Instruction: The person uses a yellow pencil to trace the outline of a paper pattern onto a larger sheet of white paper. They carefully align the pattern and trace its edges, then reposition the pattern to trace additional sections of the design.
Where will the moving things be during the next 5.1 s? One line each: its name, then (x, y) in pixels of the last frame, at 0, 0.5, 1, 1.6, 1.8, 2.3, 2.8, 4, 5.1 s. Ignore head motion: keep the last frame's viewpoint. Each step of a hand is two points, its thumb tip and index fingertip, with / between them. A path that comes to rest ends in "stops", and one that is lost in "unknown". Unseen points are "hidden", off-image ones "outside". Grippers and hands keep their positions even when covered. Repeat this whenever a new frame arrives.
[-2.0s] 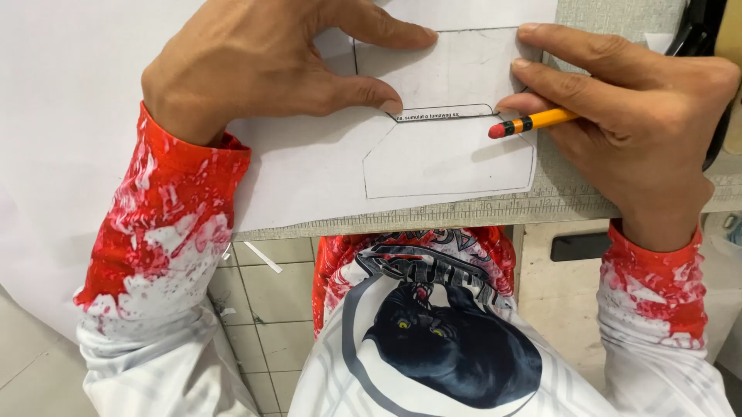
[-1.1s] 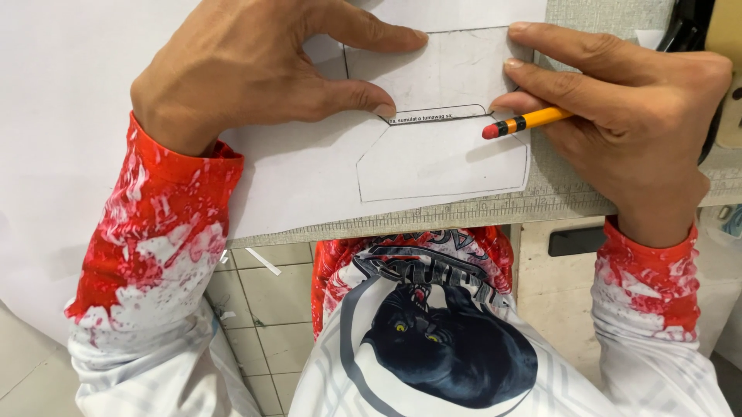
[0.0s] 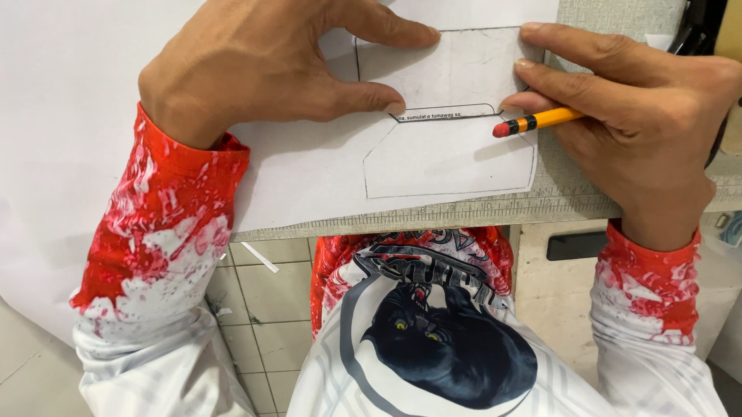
yellow pencil: (567, 115) (568, 116) (568, 114) (566, 119) (567, 120) (565, 121) hidden (561, 100) (553, 91)
translucent pattern piece with black outline: (443, 73) (444, 74) (445, 71) (466, 74) (466, 77) (466, 78) (469, 83) (462, 75) (457, 72)
left hand: (394, 105)/(422, 36) (393, 106)/(427, 37) (392, 104)/(434, 38) (451, 101)/(488, 108) (451, 102)/(494, 113) (439, 104)/(489, 118) (452, 122)/(481, 121) (445, 105)/(482, 114) (429, 95)/(487, 108)
right hand: (501, 87)/(525, 63) (500, 93)/(524, 72) (501, 96)/(524, 69) (506, 102)/(524, 77) stops

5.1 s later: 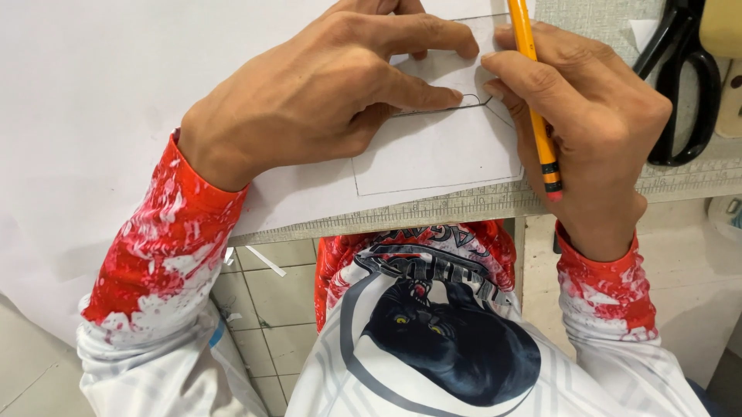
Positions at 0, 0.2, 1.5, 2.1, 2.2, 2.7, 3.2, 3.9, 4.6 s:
left hand: (408, 91)/(465, 101) (407, 89)/(464, 102) (416, 98)/(459, 103) (426, 102)/(463, 104) (417, 98)/(462, 102) (412, 90)/(467, 101) (406, 86)/(468, 98) (405, 90)/(465, 102) (401, 93)/(465, 103)

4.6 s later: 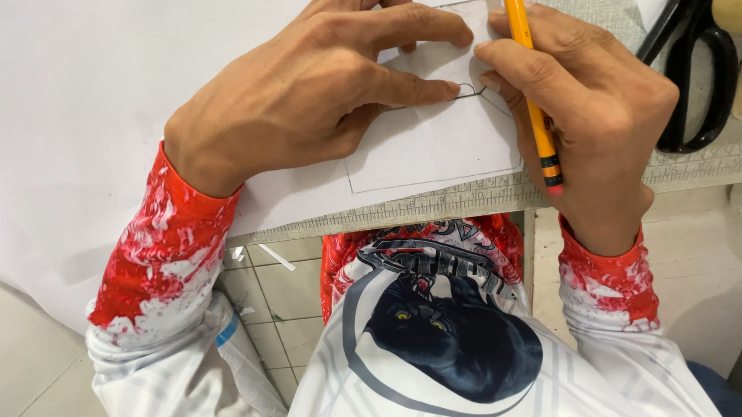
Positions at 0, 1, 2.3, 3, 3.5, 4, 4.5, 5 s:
yellow pencil: (529, 70) (677, 115) (685, 71) (662, 107) (670, 106) (649, 134) (640, 126) (616, 120)
translucent pattern piece with black outline: (429, 57) (441, 56) stops
left hand: (391, 89)/(458, 96) (411, 88)/(464, 94) (415, 89)/(472, 98) (407, 92)/(473, 99) (405, 92)/(472, 100) (414, 94)/(473, 98) (411, 98)/(471, 98) (407, 93)/(469, 97)
right hand: (488, 46)/(483, 49) (695, 113)/(635, 97) (674, 45)/(627, 49) (631, 80)/(598, 84) (632, 81)/(602, 81) (601, 105)/(568, 107) (609, 95)/(609, 65) (589, 83)/(593, 54)

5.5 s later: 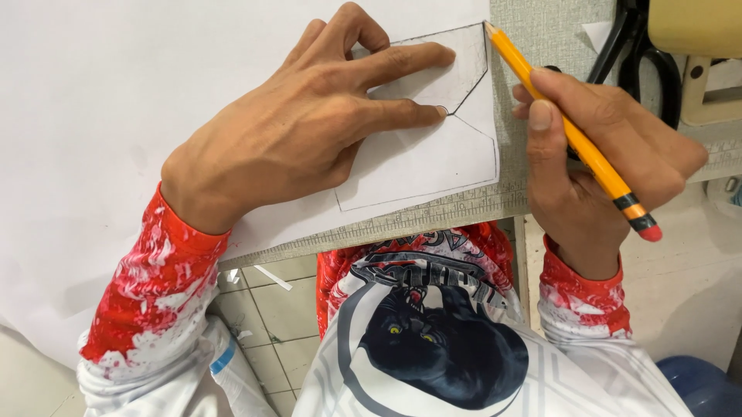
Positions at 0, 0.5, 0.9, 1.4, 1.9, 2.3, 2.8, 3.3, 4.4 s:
yellow pencil: (570, 129) (565, 151) (560, 170) (558, 161) (562, 175) (580, 93) (510, 73) (495, 71) outside
translucent pattern piece with black outline: (414, 79) (416, 76) (413, 77) (413, 78) (412, 76) (410, 83) (414, 87) (393, 90) (391, 91)
left hand: (373, 119)/(440, 118) (372, 120)/(442, 118) (366, 122)/(440, 116) (366, 122)/(442, 116) (372, 119)/(441, 117) (385, 120)/(443, 120) (396, 121)/(435, 116) (430, 151)/(420, 103) (506, 211)/(432, 88)
right hand: (544, 94)/(539, 72) (547, 118)/(537, 93) (543, 135)/(533, 110) (543, 131)/(530, 103) (547, 143)/(535, 117) (543, 72)/(517, 65) (446, 89)/(477, 85) (460, 85)/(468, 90) outside

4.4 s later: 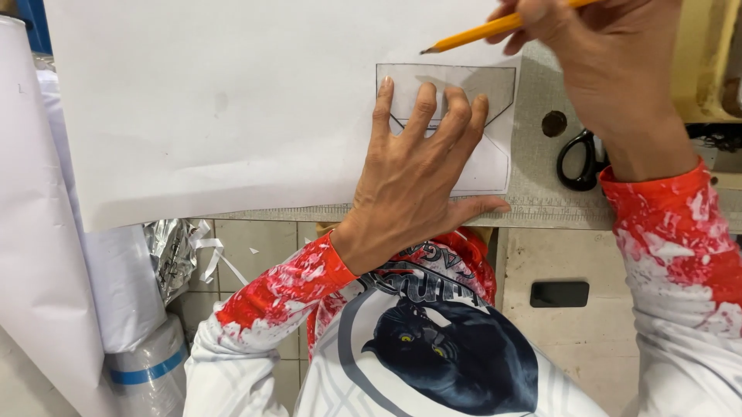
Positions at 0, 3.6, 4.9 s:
yellow pencil: (510, 23) (643, 49) (462, 88)
left hand: (515, 206)/(477, 96) (517, 213)/(477, 96) (406, 94)/(406, 83)
right hand: (509, 8)/(506, 1) (542, 67)/(559, 24) (468, 96)/(455, 103)

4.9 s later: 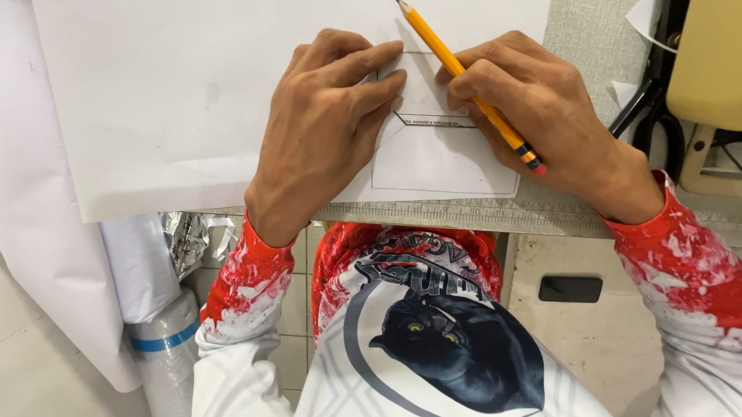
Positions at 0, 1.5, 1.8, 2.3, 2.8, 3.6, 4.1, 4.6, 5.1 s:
yellow pencil: (468, 85) (446, 108) (397, 124) (313, 160) (337, 152) (346, 168) (342, 175) (345, 154) (347, 190)
left hand: (406, 90)/(407, 79) (415, 82)/(413, 58) (399, 78)/(383, 56) (358, 100)/(352, 90) (370, 93)/(365, 78) (374, 108)/(371, 96) (374, 114)/(373, 104) (375, 94)/(374, 87) (379, 126)/(380, 121)
right hand: (475, 93)/(460, 102) (446, 124)/(420, 112) (469, 100)/(417, 92) (467, 103)/(399, 99) (467, 104)/(397, 100) (466, 102)/(399, 100) stops

